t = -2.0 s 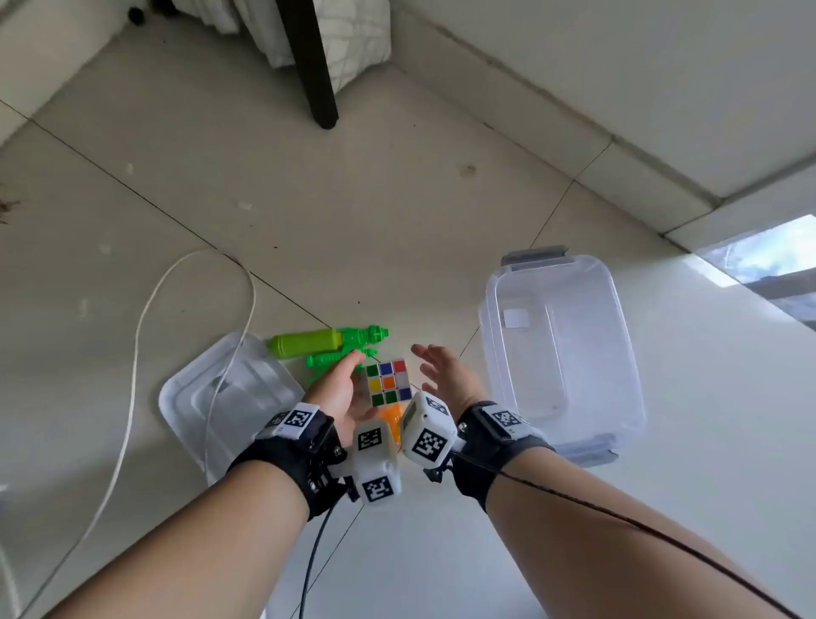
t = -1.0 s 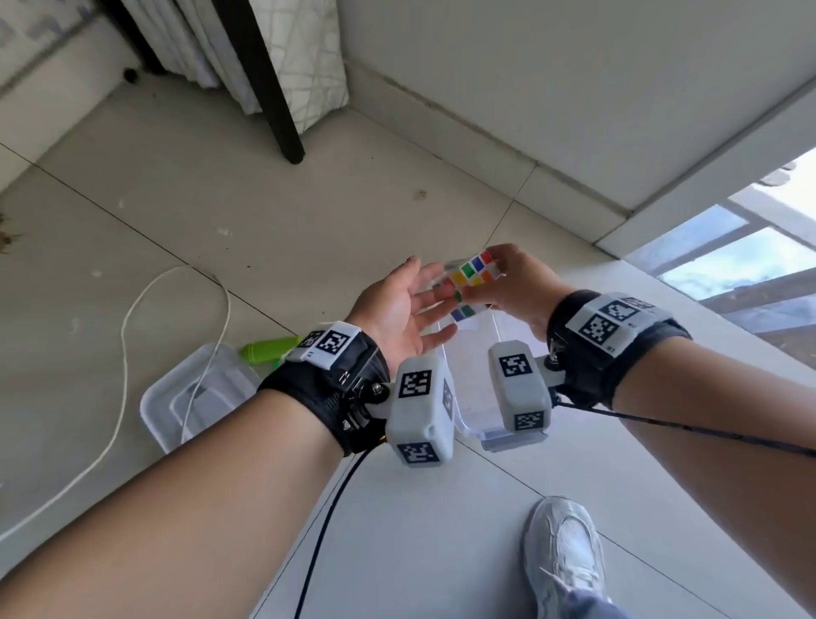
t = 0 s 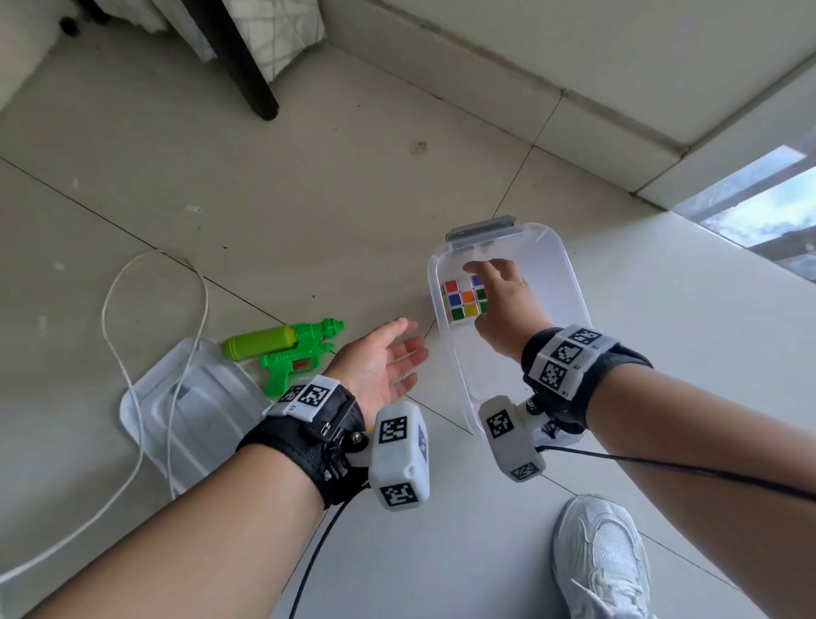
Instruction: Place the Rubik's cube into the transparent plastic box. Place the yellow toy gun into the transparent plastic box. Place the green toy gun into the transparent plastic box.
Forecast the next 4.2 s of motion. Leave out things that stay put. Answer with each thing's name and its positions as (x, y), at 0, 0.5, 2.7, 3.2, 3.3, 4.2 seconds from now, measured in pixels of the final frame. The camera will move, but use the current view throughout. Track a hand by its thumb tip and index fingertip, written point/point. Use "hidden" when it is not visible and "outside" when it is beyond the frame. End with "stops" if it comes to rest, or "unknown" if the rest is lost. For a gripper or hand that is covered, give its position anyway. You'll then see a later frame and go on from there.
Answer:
Rubik's cube: (465, 299) (345, 380) stops
yellow-orange toy gun: hidden (354, 424) (417, 387) (430, 383) stops
green toy gun: (287, 348) (287, 348) (287, 348) (287, 348) (287, 348) (297, 326)
transparent plastic box: (513, 322) (513, 322) (383, 369) (432, 349) (433, 346) (416, 343)
left hand: (406, 322)/(418, 326) (322, 436)/(311, 432) (415, 410)/(416, 414) (290, 338)/(289, 336) (272, 348)/(275, 340) (299, 348)/(277, 324)
right hand: (494, 316)/(465, 269) (485, 308)/(478, 288) (448, 397)/(470, 400) (484, 367)/(499, 365) (484, 365)/(500, 361) (466, 363)/(483, 358)

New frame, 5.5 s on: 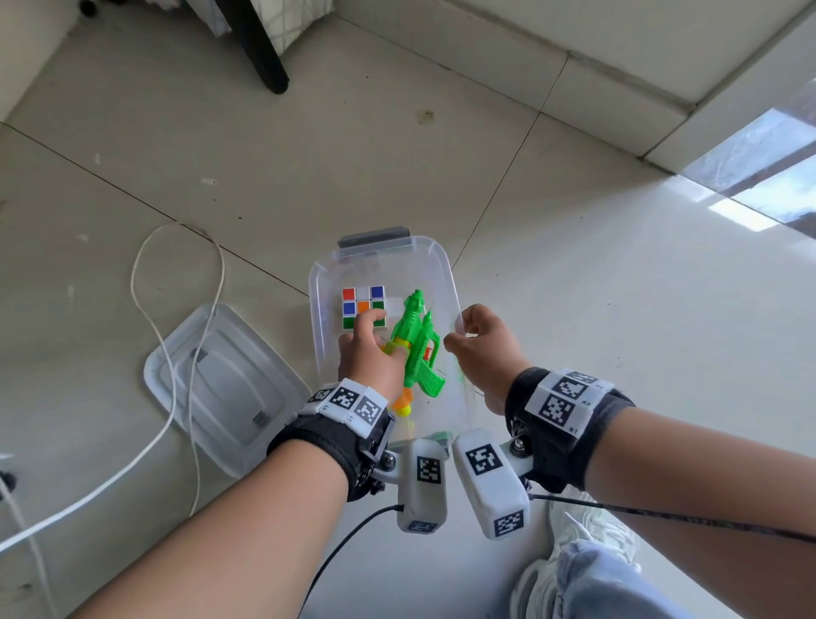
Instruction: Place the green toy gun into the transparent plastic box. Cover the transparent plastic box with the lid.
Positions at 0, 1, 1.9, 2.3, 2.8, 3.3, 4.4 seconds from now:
transparent plastic box: (389, 334) (401, 312) stops
white box lid with grey handle: (227, 388) (218, 379) (255, 366) (269, 366) (267, 361) (260, 352) (268, 119)
left hand: (398, 343)/(388, 312) (316, 376)/(308, 392) (299, 314)/(302, 323) (327, 381)/(325, 380) (350, 393)/(343, 401) (338, 372)/(333, 376) (112, 9)/outside
right hand: (450, 338)/(458, 333) (443, 275)/(435, 260) (438, 301)/(429, 295) (447, 304)/(438, 296) (427, 306)/(418, 297) (413, 307)/(403, 297) (406, 206)/(455, 154)

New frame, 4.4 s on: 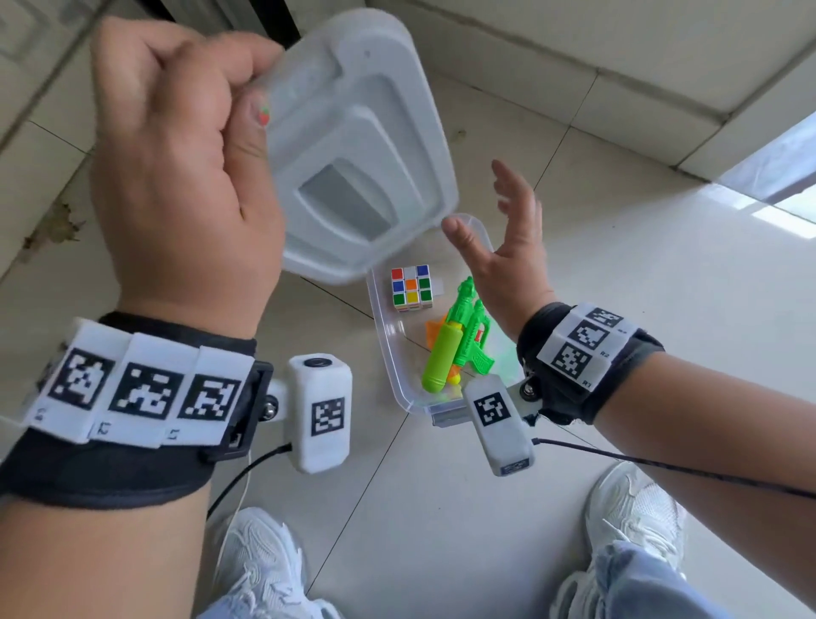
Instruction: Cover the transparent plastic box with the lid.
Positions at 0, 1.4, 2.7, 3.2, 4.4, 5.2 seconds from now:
transparent plastic box: (442, 325) (442, 325) (454, 329) (464, 311) (462, 316) (470, 234)
white box lid with grey handle: (351, 153) (437, 307) (449, 320) (459, 302) (459, 306) (467, 221)
left hand: (240, 76)/(250, 51) (403, 318)/(389, 318) (404, 332)/(403, 366) (384, 297)/(365, 301) (386, 327)/(374, 339) (427, 280)/(430, 287)
right hand: (447, 219)/(491, 171) (499, 310)/(506, 282) (509, 321)/(537, 341) (529, 290)/(549, 292) (542, 291)/(553, 304) (536, 257)/(538, 274)

